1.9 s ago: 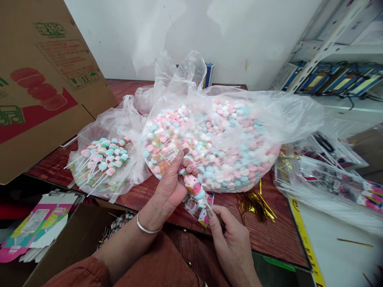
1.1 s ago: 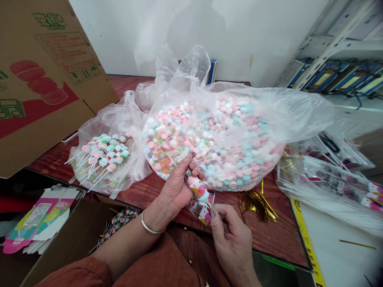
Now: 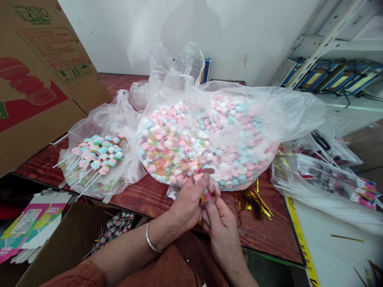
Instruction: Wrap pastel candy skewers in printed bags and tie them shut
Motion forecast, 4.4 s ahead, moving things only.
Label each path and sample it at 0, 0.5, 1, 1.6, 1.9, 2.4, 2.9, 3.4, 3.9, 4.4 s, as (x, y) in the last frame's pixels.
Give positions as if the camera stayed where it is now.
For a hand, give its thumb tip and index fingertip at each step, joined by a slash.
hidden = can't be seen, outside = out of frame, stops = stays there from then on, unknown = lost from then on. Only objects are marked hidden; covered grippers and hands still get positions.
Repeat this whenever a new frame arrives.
pastel candy skewer: (197, 173) (199, 173) (206, 175) (213, 178) (208, 177) (220, 179) (227, 186) (240, 196) (242, 192) (245, 185)
printed clear candy bag: (197, 173) (199, 173) (206, 175) (212, 179) (208, 179) (220, 179) (227, 186) (240, 196) (242, 192) (245, 185)
gold twist tie: hidden hidden hidden hidden hidden (245, 208) (252, 200) (236, 199) (227, 196) (230, 196)
left hand: (209, 172)/(212, 179) (214, 184)/(223, 189) (220, 191)/(223, 190) (223, 199)/(219, 196) (217, 194)/(213, 192) (208, 187)/(212, 192) (205, 186)/(212, 189) (215, 193)/(220, 199) (220, 194)/(227, 194) (231, 196)/(232, 198)
right hand: (207, 200)/(200, 201) (215, 195)/(208, 199) (218, 198)/(213, 198) (222, 208)/(217, 211) (240, 214)/(240, 212) (246, 211)/(242, 219) (252, 209)/(245, 210) (240, 209)/(234, 215) (230, 200)/(226, 212) (235, 201)/(230, 206)

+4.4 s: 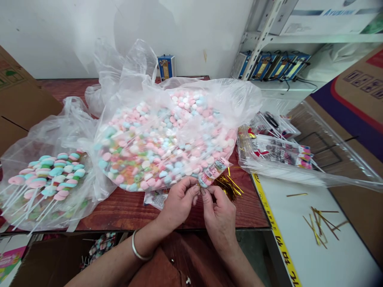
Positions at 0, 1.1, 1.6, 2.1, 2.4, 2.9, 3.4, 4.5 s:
pastel candy skewer: (212, 173) (223, 211) (162, 199) hidden hidden hidden hidden hidden
printed clear candy bag: (212, 173) (223, 211) (162, 196) hidden hidden hidden hidden hidden
printed clear candy bag: hidden hidden hidden (171, 199) (165, 199) (174, 192) (187, 211) (189, 199)
left hand: (200, 186)/(202, 188) (204, 206)/(227, 209) (164, 219)/(170, 197) (99, 255)/(98, 261) (176, 228)/(184, 214) (182, 186)/(182, 182) (182, 217)/(178, 229) (179, 182)/(175, 190)
right hand: (205, 190)/(202, 196) (215, 210)/(219, 219) (168, 227)/(164, 232) (182, 205)/(181, 207) (189, 202)/(181, 201) (192, 194)/(190, 201) (211, 193)/(206, 189) (206, 193)/(200, 208)

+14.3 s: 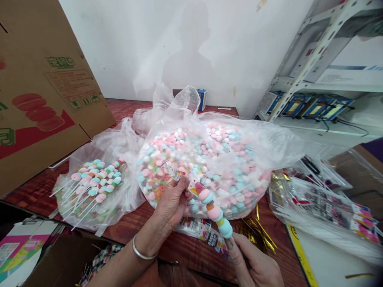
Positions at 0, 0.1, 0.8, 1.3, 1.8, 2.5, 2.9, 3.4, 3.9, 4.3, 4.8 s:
printed clear candy bag: (184, 179) (185, 179) (186, 183) (190, 182) (192, 184) (191, 180) (202, 176) (197, 189) (200, 183) (205, 177) (212, 181)
pastel candy skewer: (214, 212) (214, 214) (221, 218) (218, 212) (208, 208) (208, 209) (209, 204) (210, 207) (211, 204) (216, 201) (221, 203)
left hand: (188, 177)/(184, 182) (189, 178)/(184, 183) (189, 180)/(188, 186) (196, 180)/(190, 187) (198, 179)/(196, 181) (204, 178)/(203, 187) (205, 181)/(212, 183) (200, 176)/(206, 180) (203, 176)/(215, 184) (215, 184)/(214, 182) (221, 190)/(224, 192)
right hand: (227, 246)/(219, 238) (229, 250)/(219, 242) (238, 245)/(226, 259) (233, 252)/(225, 231) (225, 242)/(216, 237) (222, 240)/(219, 237) (222, 227)/(217, 238) (223, 235)/(221, 228) (223, 228)/(215, 238) (226, 224)/(217, 233) (231, 233)/(222, 233)

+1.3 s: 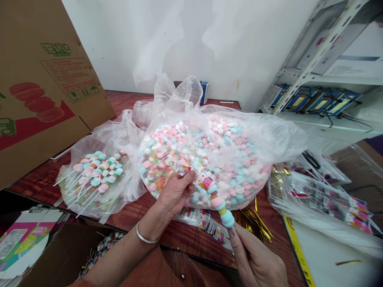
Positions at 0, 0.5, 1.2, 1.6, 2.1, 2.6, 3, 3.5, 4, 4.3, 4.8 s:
printed clear candy bag: (191, 173) (192, 176) (192, 171) (203, 168) (198, 180) (201, 174) (206, 169) (213, 173) (210, 175) (205, 176) (211, 173)
pastel candy skewer: (218, 203) (208, 199) (208, 200) (210, 195) (209, 198) (211, 194) (216, 192) (221, 194) (216, 194) (212, 195) (215, 189)
left hand: (197, 171)/(191, 178) (198, 170)/(196, 172) (205, 170)/(204, 179) (206, 172)/(213, 175) (200, 168)/(207, 172) (204, 168)/(215, 176) (216, 176)/(215, 174) (221, 182)/(224, 183) (218, 173)/(216, 177) (209, 169)/(212, 175) (218, 177)/(220, 187)
right hand: (231, 239)/(224, 220) (223, 229)/(215, 225) (221, 228)/(218, 226) (221, 216)/(216, 227) (222, 223)/(220, 218) (222, 217)/(214, 226) (225, 213)/(216, 222) (230, 221)/(221, 222) (226, 222)/(220, 213) (223, 217)/(214, 230) (221, 218)/(215, 219)

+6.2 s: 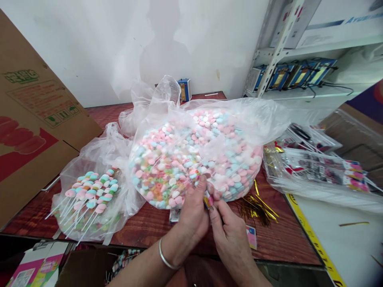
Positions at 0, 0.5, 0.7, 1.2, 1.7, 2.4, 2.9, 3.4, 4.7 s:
printed clear candy bag: (197, 177) (197, 182) (209, 184) (217, 197) (211, 194) (216, 194) (227, 199) (246, 214) (244, 205)
pastel candy skewer: (198, 179) (197, 182) (209, 184) (217, 196) (211, 192) (216, 193) (227, 198) (246, 214) (244, 205)
gold twist tie: hidden hidden hidden hidden hidden hidden (268, 203) (270, 204) (243, 227)
left hand: (203, 172)/(206, 177) (216, 191)/(225, 188) (219, 208)/(229, 202) (229, 226)/(233, 223) (216, 208)/(215, 206) (220, 208)/(220, 208) (222, 210)/(224, 213) (230, 218)/(232, 224) (233, 214)/(233, 222)
right hand: (212, 207)/(207, 213) (218, 202)/(213, 202) (220, 209)/(218, 217) (229, 231)/(225, 244) (273, 204)/(265, 205) (276, 209)/(267, 210) (278, 205)/(272, 207) (280, 203)/(276, 203) (253, 233)/(257, 248)

